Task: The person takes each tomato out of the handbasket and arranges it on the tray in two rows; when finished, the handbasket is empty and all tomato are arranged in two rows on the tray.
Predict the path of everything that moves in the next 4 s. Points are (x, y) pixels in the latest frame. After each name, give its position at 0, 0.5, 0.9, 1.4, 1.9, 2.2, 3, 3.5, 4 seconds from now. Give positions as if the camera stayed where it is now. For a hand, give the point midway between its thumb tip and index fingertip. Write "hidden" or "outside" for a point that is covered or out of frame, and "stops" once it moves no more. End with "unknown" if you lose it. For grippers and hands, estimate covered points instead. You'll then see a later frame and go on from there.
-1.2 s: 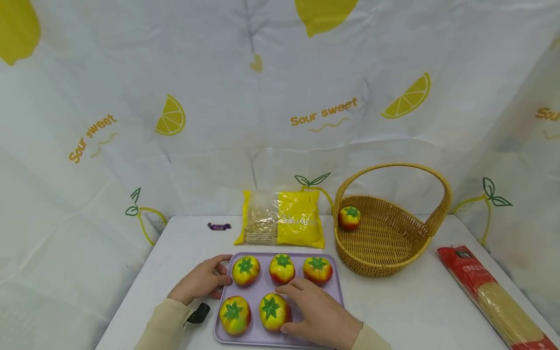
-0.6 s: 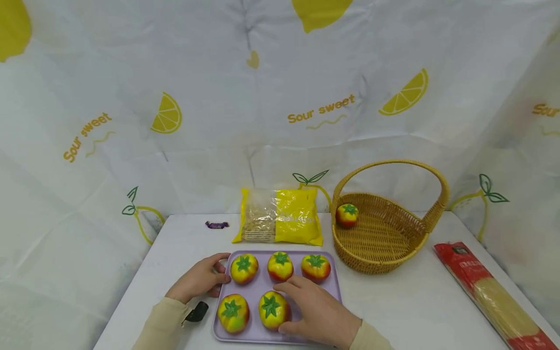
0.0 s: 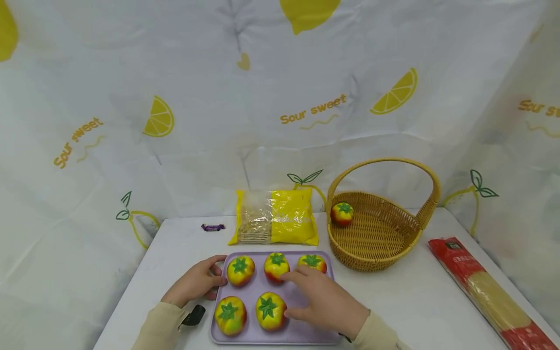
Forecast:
yellow-red tomato with green top: (342, 214) (342, 214) (342, 214) (342, 214) (342, 214) (344, 214) (349, 231) (326, 274) (316, 302)
right hand: (289, 298) (341, 236) (354, 214) (351, 211) (349, 212) (349, 212) (353, 231) (329, 274) (317, 304)

